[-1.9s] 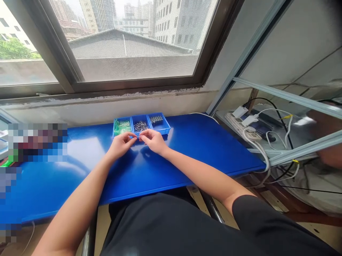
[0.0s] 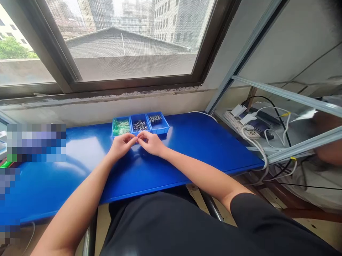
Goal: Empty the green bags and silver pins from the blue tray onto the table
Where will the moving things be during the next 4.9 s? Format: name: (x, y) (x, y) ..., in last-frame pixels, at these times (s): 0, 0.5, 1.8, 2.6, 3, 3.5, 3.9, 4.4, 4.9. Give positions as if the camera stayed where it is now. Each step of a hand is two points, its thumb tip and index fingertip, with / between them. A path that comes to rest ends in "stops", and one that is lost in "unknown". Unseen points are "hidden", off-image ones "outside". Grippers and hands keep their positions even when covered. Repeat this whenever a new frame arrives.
left hand: (138, 139)/(136, 142) (138, 140)/(137, 140) (137, 145)/(128, 149) (139, 143)/(128, 150) (134, 138)/(131, 152) (137, 140)/(132, 151) (137, 141)/(129, 149) (134, 138)/(126, 147) (117, 129)/(114, 142)
right hand: (138, 141)/(138, 140) (136, 136)/(140, 138) (138, 142)/(149, 145) (139, 141)/(145, 153) (142, 142)/(143, 151) (139, 139)/(149, 146) (139, 143)/(149, 146) (139, 143)/(149, 146) (137, 144)/(145, 148)

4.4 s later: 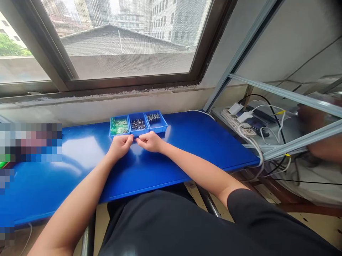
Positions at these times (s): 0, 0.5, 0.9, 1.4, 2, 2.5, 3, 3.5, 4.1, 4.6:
blue plastic bin (for green bags): (119, 127) (119, 127) (119, 127) (119, 127) (119, 127) (120, 127) (112, 124) (129, 129) (136, 144) (137, 144)
bunch of small green bags: (119, 127) (119, 127) (119, 127) (119, 127) (119, 127) (119, 127) (112, 123) (128, 131) (136, 144) (138, 145)
left hand: (133, 137)/(124, 146) (115, 128)/(112, 141) (121, 133)/(114, 143) (124, 136)/(116, 145) (108, 129)/(105, 132) (113, 134)/(111, 139) (101, 128)/(101, 134) (112, 129)/(109, 135) (129, 139)/(125, 135) (133, 142)/(130, 132)
right hand: (137, 142)/(147, 145) (136, 143)/(144, 146) (137, 148)/(146, 149) (144, 153)/(153, 153) (138, 134)/(149, 138) (140, 137)/(150, 142) (140, 136)/(151, 141) (145, 130)/(151, 122) (142, 137)/(142, 131) (146, 138)/(146, 135)

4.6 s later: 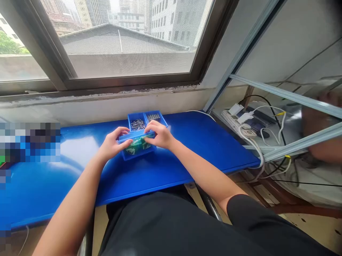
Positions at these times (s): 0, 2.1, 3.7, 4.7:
blue plastic bin (for green bags): (137, 144) (108, 115) (118, 128) (118, 125)
bunch of small green bags: (137, 146) (148, 165) stops
left hand: (132, 142)/(130, 133) (95, 129)/(91, 123) (113, 132)/(109, 129) (135, 146)/(138, 143)
right hand: (146, 138)/(145, 135) (141, 137)/(139, 136) (144, 150)/(135, 144) (144, 153)/(135, 152)

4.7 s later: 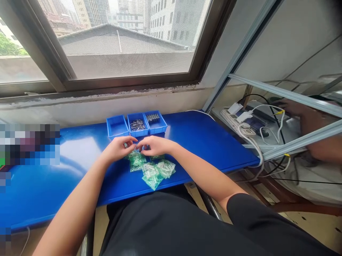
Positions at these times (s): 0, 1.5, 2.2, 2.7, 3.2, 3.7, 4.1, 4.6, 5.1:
blue plastic bin (for silver pins): (137, 124) (138, 129) (136, 119) (130, 126) (133, 128) stops
pile of silver pins: (137, 125) (138, 130) (136, 122) (132, 134) (134, 137) (137, 139) (141, 145) (144, 148) (144, 148)
left hand: (135, 146)/(138, 143) (124, 138)/(125, 133) (122, 131)/(121, 123) (128, 136)/(115, 119) (131, 140)/(121, 121) (132, 141)/(125, 125) (132, 141)/(127, 125) stops
right hand: (144, 153)/(135, 153) (143, 138)/(137, 135) (143, 134)/(139, 136) (142, 140)/(141, 139) (145, 140)/(142, 138) (148, 141)/(144, 142) stops

